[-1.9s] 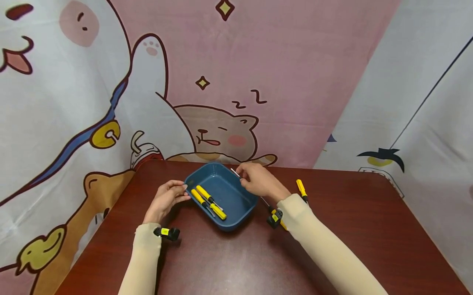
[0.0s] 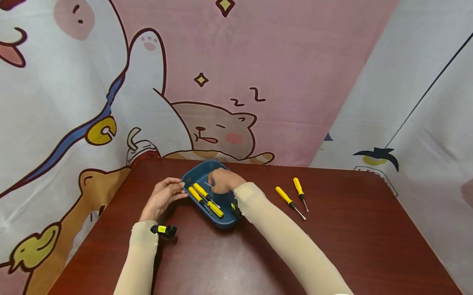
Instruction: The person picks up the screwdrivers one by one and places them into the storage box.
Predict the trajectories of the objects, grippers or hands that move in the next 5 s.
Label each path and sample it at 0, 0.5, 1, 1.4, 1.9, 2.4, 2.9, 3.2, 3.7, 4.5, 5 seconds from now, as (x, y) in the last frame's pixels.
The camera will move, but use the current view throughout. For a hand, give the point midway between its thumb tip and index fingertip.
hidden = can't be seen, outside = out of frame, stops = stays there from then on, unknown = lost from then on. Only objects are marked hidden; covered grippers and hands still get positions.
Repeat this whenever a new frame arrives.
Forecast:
small black-handled screwdriver: (211, 187) (212, 192) (212, 197) stops
right hand: (215, 188) (216, 193) (216, 196) (216, 196) (217, 195) (211, 191) (210, 193) (210, 193) (215, 190) (239, 178) (257, 173)

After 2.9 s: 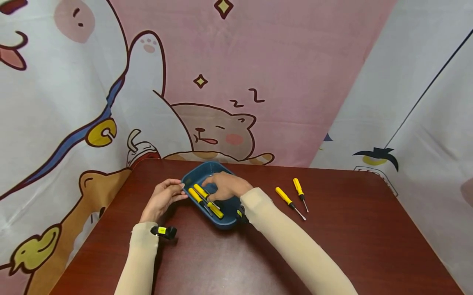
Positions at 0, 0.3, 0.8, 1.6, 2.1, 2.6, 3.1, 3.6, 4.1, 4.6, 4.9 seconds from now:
right hand: (210, 193) (209, 194) (215, 191) (238, 178) (257, 173) (274, 171) (289, 172) (302, 182) (302, 184) (305, 187) (305, 187)

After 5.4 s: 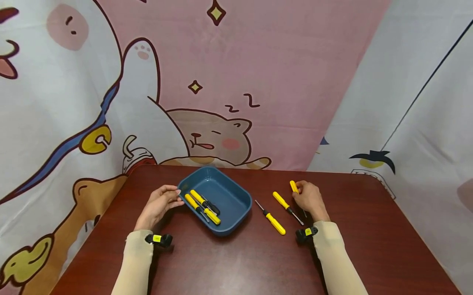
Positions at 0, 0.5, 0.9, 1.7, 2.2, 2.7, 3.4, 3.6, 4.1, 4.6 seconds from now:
short yellow-handled screwdriver: (297, 194) (292, 193) (285, 191) (266, 189) (257, 188) (248, 185) (235, 182) (232, 181) (224, 181) (214, 181)
right hand: (301, 189) (296, 188) (289, 187) (269, 186) (258, 187) (249, 183) (235, 180) (232, 179) (224, 179) (215, 179)

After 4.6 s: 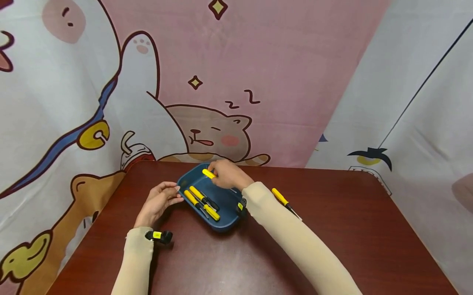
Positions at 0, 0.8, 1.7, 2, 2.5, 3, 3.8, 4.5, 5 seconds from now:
short yellow-handled screwdriver: (214, 178) (208, 180) (206, 187) (205, 188) (205, 188) (204, 188) (215, 187) stops
right hand: (215, 176) (209, 179) (207, 185) (206, 186) (206, 187) (206, 186) (206, 184) (208, 180) (220, 177)

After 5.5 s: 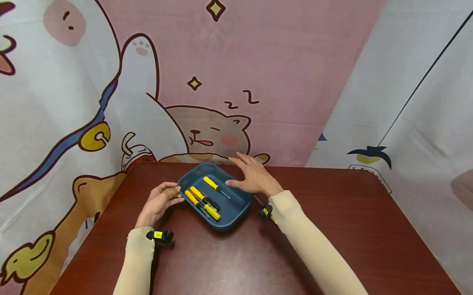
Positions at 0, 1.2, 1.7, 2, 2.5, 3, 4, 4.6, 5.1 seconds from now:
right hand: (233, 171) (266, 174) (273, 182) (277, 188) (282, 194) (283, 195) (283, 196) (282, 195) (281, 193)

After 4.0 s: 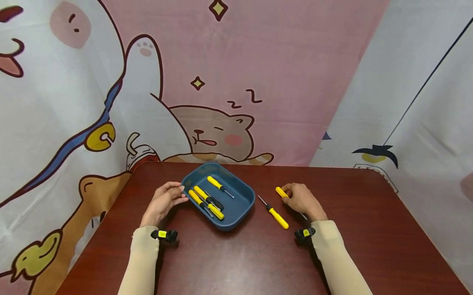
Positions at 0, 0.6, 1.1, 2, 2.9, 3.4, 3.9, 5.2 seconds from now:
long yellow-handled screwdriver: (289, 200) (287, 199) (286, 197) (275, 192) (262, 182) (252, 179) (239, 177) (219, 184)
right hand: (287, 196) (286, 195) (285, 192) (273, 187) (260, 179) (249, 176) (235, 174) (216, 180)

